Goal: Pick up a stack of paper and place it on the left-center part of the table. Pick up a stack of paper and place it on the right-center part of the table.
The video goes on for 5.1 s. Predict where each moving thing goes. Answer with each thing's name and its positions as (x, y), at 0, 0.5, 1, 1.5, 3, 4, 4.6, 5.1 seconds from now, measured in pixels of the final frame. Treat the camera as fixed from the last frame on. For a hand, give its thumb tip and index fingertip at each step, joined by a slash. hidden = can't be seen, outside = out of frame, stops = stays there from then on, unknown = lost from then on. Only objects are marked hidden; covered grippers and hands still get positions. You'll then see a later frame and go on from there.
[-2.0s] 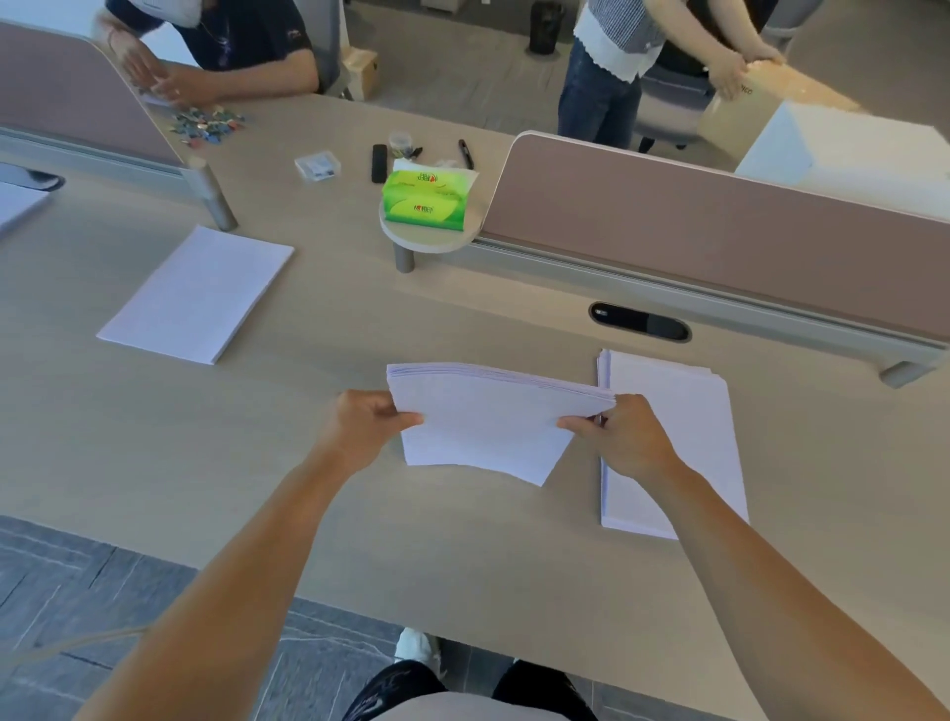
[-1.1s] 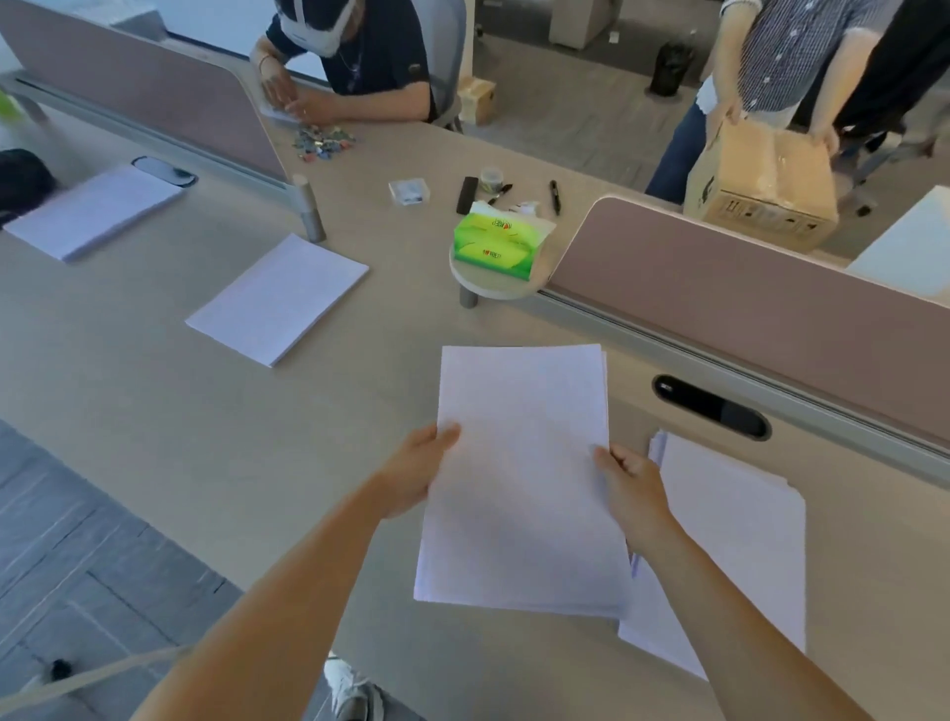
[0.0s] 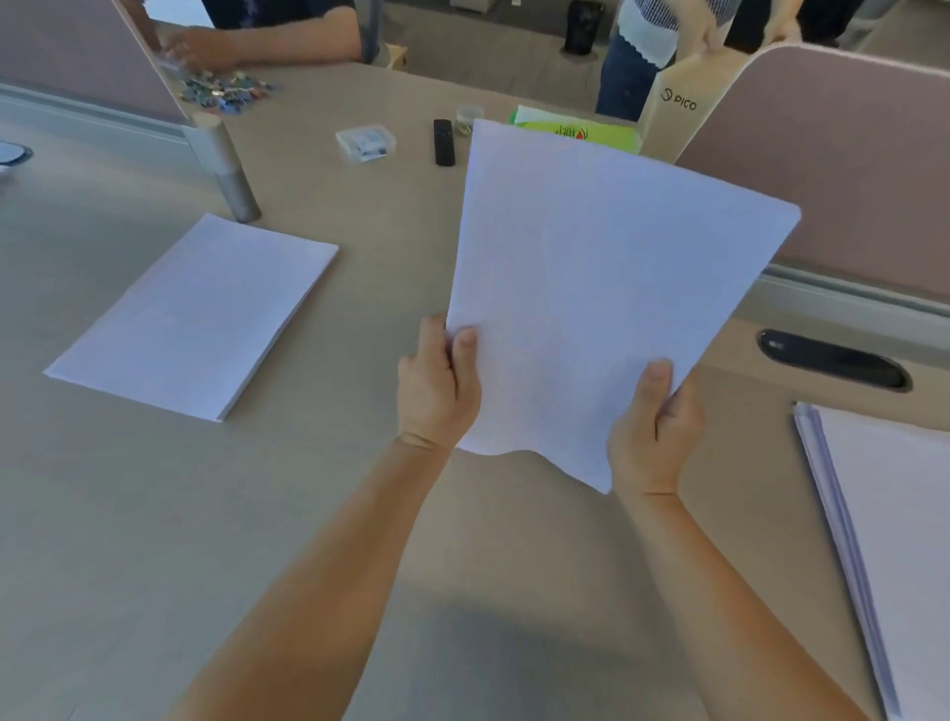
stack of white paper: (579, 305) (484, 444) (423, 372) (431, 370) (417, 362) stops
stack of white paper: (895, 550) (895, 550) (895, 550) (895, 550) (908, 570) (663, 580) (723, 580) (723, 580)
stack of white paper: hidden hidden hidden hidden hidden hidden (642, 573) (807, 489)
left hand: (461, 327)/(456, 342) (393, 383)/(387, 410) (345, 324)/(337, 343) (347, 328)/(347, 342) (894, 497)/(813, 518) (580, 522)/(559, 539) (589, 522)/(546, 529) (770, 421)/(652, 426)
right hand: (660, 358)/(642, 381) (561, 413)/(552, 418) (489, 346)/(495, 364) (493, 353)/(494, 375) outside (738, 543)/(739, 581) (720, 564)/(710, 561) (920, 505)/(883, 471)

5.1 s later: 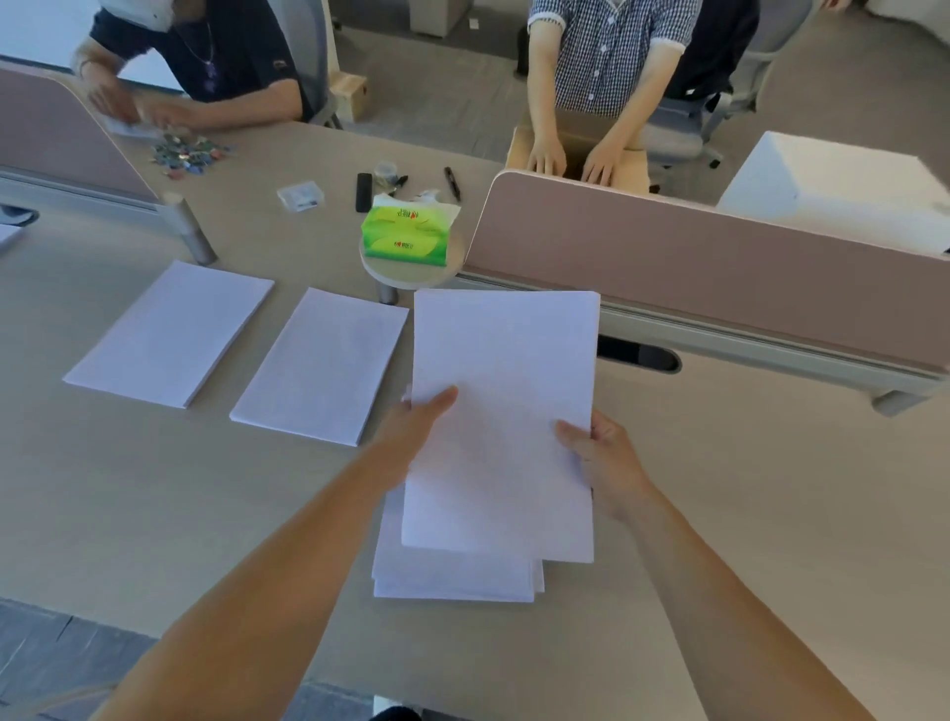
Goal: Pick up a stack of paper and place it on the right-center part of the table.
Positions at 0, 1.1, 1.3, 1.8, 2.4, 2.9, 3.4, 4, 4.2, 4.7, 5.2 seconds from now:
stack of white paper: (502, 424) (722, 450) (724, 438) (713, 443) (711, 474) (714, 449) (712, 411) (713, 417) (716, 419) (739, 409) (721, 412)
left hand: (460, 386)/(439, 396) (703, 451)/(675, 423) (681, 444)/(680, 427) (684, 453)/(663, 424) (646, 459)/(644, 450) (659, 440)/(654, 438) (672, 427)/(633, 406) (660, 431)/(620, 402) (661, 438)/(626, 401) (701, 401)/(695, 381) (675, 416)/(666, 390)
right hand: (553, 428)/(546, 413) (751, 461)/(758, 445) (757, 448)/(770, 431) (745, 461)/(749, 449) (766, 468)/(746, 448) (771, 443)/(785, 460) (763, 447)/(797, 467) (782, 443)/(812, 462) (792, 434)/(791, 421) (792, 393)/(791, 384) (787, 419)/(784, 398)

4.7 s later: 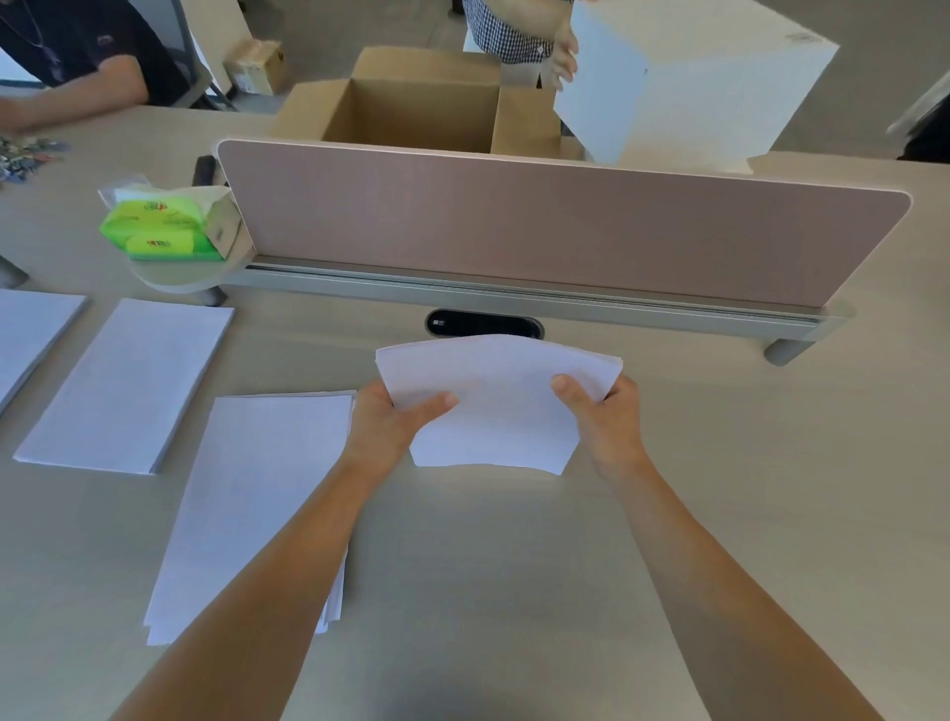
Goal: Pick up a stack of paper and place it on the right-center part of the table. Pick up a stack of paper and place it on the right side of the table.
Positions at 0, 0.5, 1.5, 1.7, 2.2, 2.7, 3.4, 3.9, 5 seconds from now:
stack of white paper: (497, 404) (496, 406) (473, 449) (470, 443) (468, 429) stops
stack of white paper: hidden hidden hidden hidden hidden hidden (264, 514) (242, 464) (716, 553)
left hand: (455, 399)/(445, 375) (441, 416)/(435, 385) (416, 417)/(409, 418) (412, 409)/(407, 419) (398, 392)/(392, 408) (254, 439)/(226, 434) (210, 463)/(202, 464) (156, 426)/(186, 441) (655, 573)/(640, 556)
right hand: (546, 381)/(555, 368) (562, 409)/(563, 382) (535, 413)/(530, 424) (534, 408)/(528, 420) (543, 400)/(547, 418) (351, 455)/(353, 475) (270, 485)/(289, 483) (248, 452)/(258, 434) (765, 593)/(787, 591)

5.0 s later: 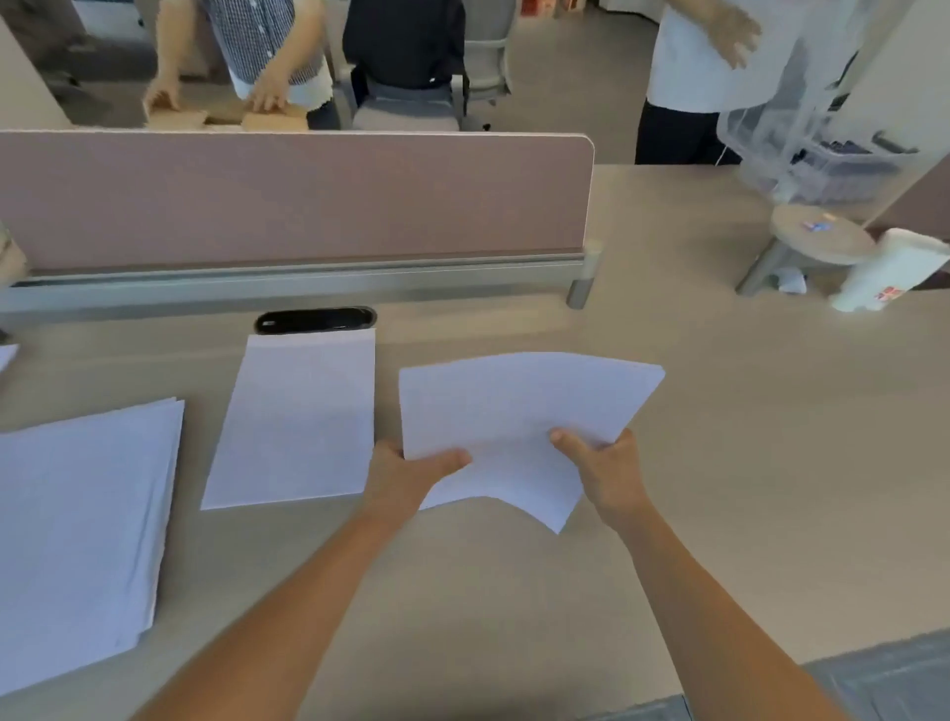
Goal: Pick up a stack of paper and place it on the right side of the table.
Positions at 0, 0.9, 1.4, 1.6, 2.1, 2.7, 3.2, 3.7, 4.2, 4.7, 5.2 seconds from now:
stack of white paper: (517, 431) (523, 408) (559, 399) (580, 418) (622, 409) (629, 378) stops
stack of white paper: hidden hidden hidden hidden hidden hidden hidden hidden (18, 552) (31, 550) (76, 505)
left hand: (466, 460)/(448, 447) (506, 411)/(478, 400) (519, 357)/(514, 360) (550, 360)/(544, 360) (612, 349)/(597, 369) (552, 348)/(531, 370) (257, 426)/(255, 439) outside outside outside outside
right hand: (541, 434)/(552, 423) (576, 391)/(589, 374) (603, 321)/(604, 337) (642, 336)/(643, 355) (668, 351)/(669, 354) (644, 338)/(653, 343) (303, 408)/(307, 430) (115, 491)/(142, 504) (39, 495)/(76, 505) (75, 494)/(94, 495) (130, 460)/(139, 454)

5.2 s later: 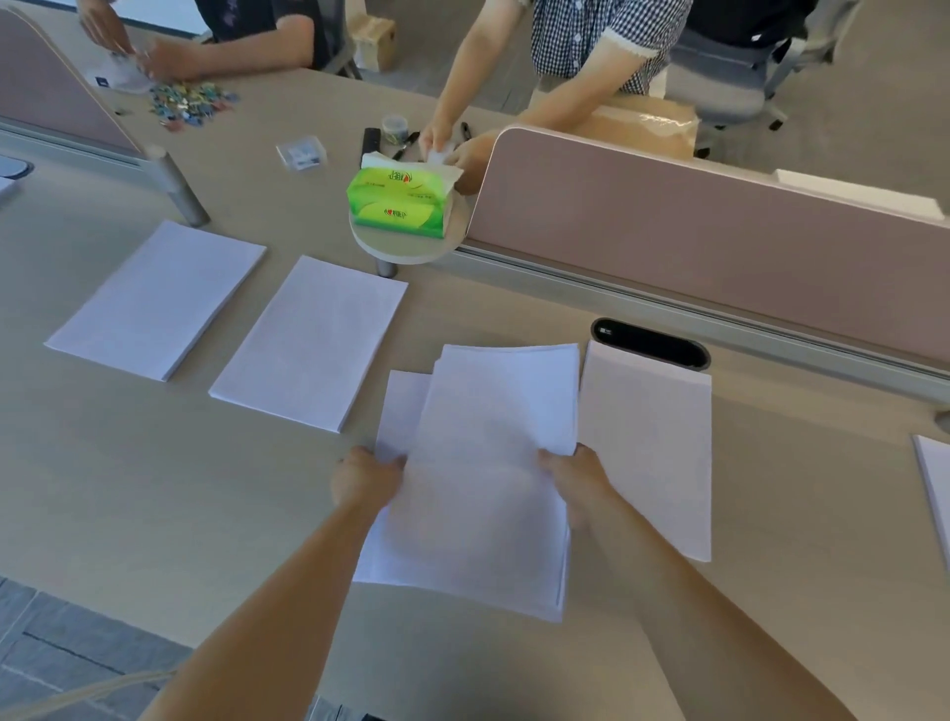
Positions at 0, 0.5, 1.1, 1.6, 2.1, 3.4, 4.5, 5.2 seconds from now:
stack of white paper: (487, 476) (543, 458) outside outside outside outside outside outside
left hand: (404, 458)/(376, 462) (427, 433)/(378, 437) (847, 443)/(851, 442) outside outside outside outside outside
right hand: (536, 457)/(534, 449) (592, 448)/(590, 442) outside outside outside outside outside outside

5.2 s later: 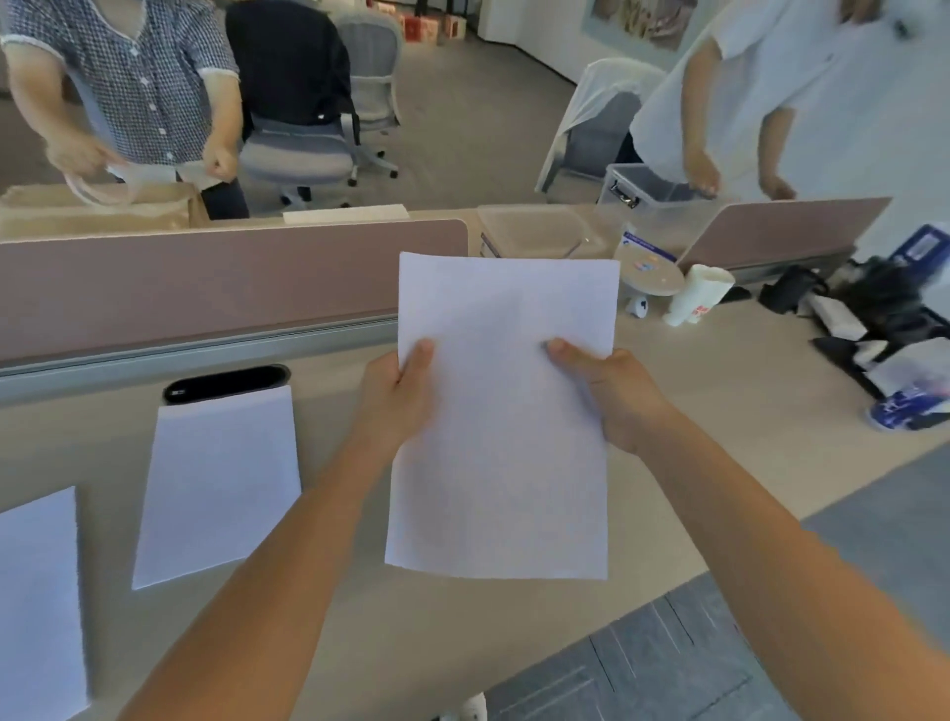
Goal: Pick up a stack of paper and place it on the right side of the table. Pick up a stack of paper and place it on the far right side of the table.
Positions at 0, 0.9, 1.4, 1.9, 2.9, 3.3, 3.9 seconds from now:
stack of white paper: (502, 416) (712, 376) (675, 363) (654, 363) (670, 356) (678, 358) (648, 377)
left hand: (426, 338)/(430, 378) (619, 357)/(623, 380) (613, 364)/(605, 379) (601, 362)/(588, 380) (652, 405)/(621, 406) (637, 393)/(631, 400) (388, 458)/(383, 473)
right hand: (549, 343)/(542, 354) (709, 364)/(723, 378) (672, 345)/(669, 356) (652, 348)/(652, 359) (691, 378)/(688, 381) (689, 363)/(688, 378) (445, 386)/(450, 407)

